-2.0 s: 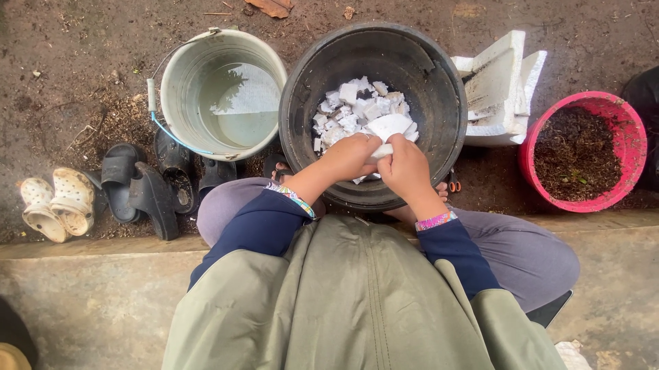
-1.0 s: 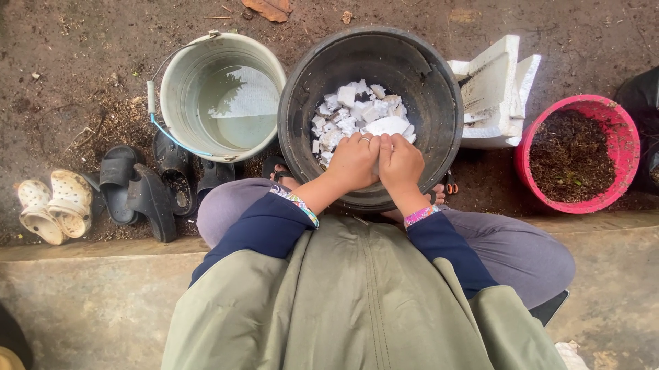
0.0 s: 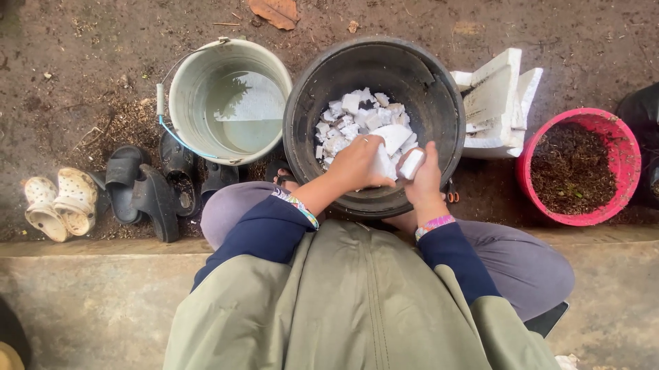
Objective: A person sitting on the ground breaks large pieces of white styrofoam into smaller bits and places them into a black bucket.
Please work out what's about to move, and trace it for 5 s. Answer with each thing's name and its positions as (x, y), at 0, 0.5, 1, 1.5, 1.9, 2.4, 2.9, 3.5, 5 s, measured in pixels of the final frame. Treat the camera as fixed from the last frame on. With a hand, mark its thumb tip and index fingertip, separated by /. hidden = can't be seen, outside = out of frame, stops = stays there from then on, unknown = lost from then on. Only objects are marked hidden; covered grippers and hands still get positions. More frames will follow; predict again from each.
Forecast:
white styrofoam chunk: (383, 164) (374, 148) (381, 159) (376, 164) (378, 174) (380, 186) (382, 198) (360, 142) (366, 151)
left hand: (388, 185)/(380, 145) (380, 171)/(370, 121) (378, 148)/(377, 141) (378, 144)/(375, 157) (376, 143)/(371, 161) (378, 155)/(372, 170) (388, 171)/(381, 179) (345, 114)/(358, 133) (371, 137)/(372, 152)
right hand: (434, 141)/(412, 162) (395, 140)/(392, 133) (381, 165)/(384, 148) (389, 148)/(385, 155) (383, 146)/(382, 161) (389, 153)/(383, 172) (392, 153)/(382, 159) (401, 121)/(396, 120) (377, 139)/(380, 151)

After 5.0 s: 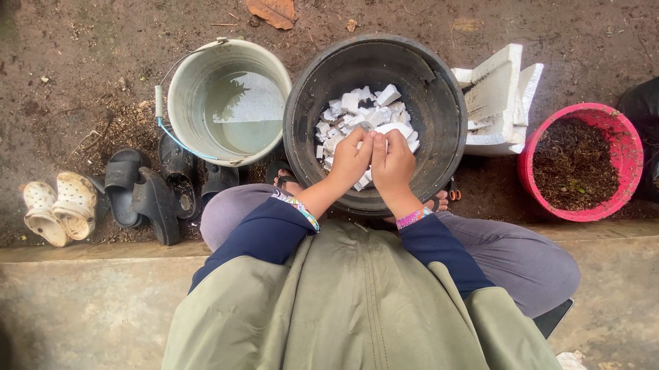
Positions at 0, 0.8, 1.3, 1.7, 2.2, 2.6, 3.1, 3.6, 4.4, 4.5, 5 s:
white styrofoam chunk: (367, 146) hidden hidden (381, 180) (402, 126) hidden hidden hidden hidden hidden hidden
fan-shaped white styrofoam piece: (393, 131) (393, 131) (393, 131) (393, 131) (393, 131) (393, 131) (393, 131) (380, 129) (383, 143) stops
left hand: (372, 132)/(372, 147) (373, 140)/(371, 160) (378, 151)/(373, 164) (381, 165)/(376, 171) (361, 122)/(347, 124) (359, 156)/(351, 136) (373, 193)/(374, 173) (370, 192)/(370, 173) (373, 155)/(373, 133) stops
right hand: (378, 133)/(381, 146) (385, 138)/(378, 162) (385, 146)/(372, 165) (384, 154)/(378, 174) (424, 114)/(401, 121) (416, 120)/(411, 120) (440, 137)/(435, 133) (391, 140)/(391, 118) (386, 155)/(387, 134) stops

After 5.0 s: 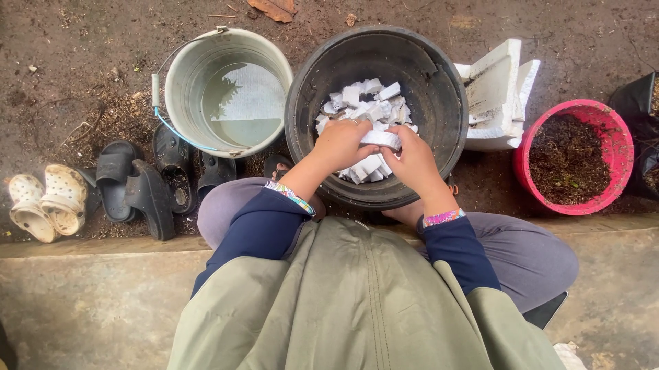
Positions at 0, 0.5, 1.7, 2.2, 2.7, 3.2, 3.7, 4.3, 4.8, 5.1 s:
fan-shaped white styrofoam piece: (381, 139) (379, 134) (361, 127) hidden hidden hidden hidden hidden hidden hidden
rectangular white styrofoam piece: hidden hidden (367, 148) (374, 136) (377, 135) (378, 135) (377, 137) (375, 131) (373, 128) (391, 128)
left hand: (375, 149)/(369, 131) (374, 142)/(365, 129) (370, 128)/(356, 129) (373, 124)/(368, 121) (378, 144)/(369, 127) (387, 146)/(376, 132) (381, 151)/(371, 129) (377, 143)/(360, 136) (371, 135)/(353, 132) (369, 121)/(353, 119)
right hand: (382, 150)/(388, 132) (379, 145)/(389, 130) (394, 133)/(415, 115) (382, 138)/(383, 135) (380, 144)/(387, 137) (383, 143)/(387, 134) (381, 149)/(388, 138) (379, 146)/(389, 134) (371, 141)/(382, 140) (384, 131)/(386, 128)

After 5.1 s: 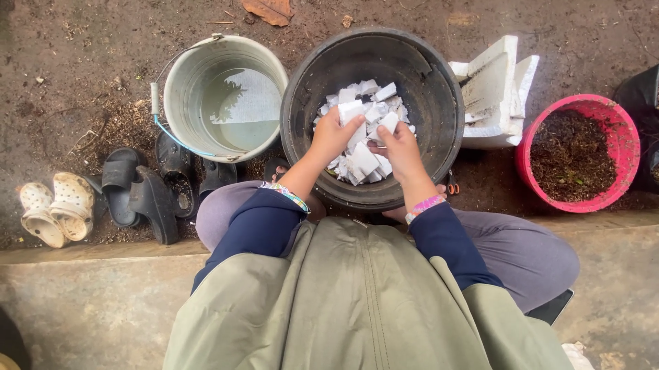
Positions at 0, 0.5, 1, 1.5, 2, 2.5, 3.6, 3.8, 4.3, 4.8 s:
rectangular white styrofoam piece: (387, 124) (394, 127) (380, 145) (374, 148) (374, 135) (367, 111) hidden hidden hidden hidden
small white styrofoam strip: hidden hidden hidden hidden hidden hidden (348, 137) (351, 131) (379, 168) (377, 174)
left hand: (365, 118)/(350, 117) (362, 134)/(373, 118) (360, 139)/(362, 143) (370, 159)/(361, 150) (370, 144)/(363, 135) (362, 120)/(356, 111) (348, 103)/(345, 102) (338, 99)/(343, 100) (380, 174)/(376, 156) (370, 183)/(370, 166)
right hand: (381, 127)/(383, 124) (389, 141)/(399, 127) (387, 157)/(380, 136) (378, 159)/(378, 142) (379, 144)/(380, 128) (369, 118)/(371, 102) (370, 129)/(370, 125) (346, 150)/(352, 145) (382, 177)/(386, 161) (385, 179)/(382, 163)

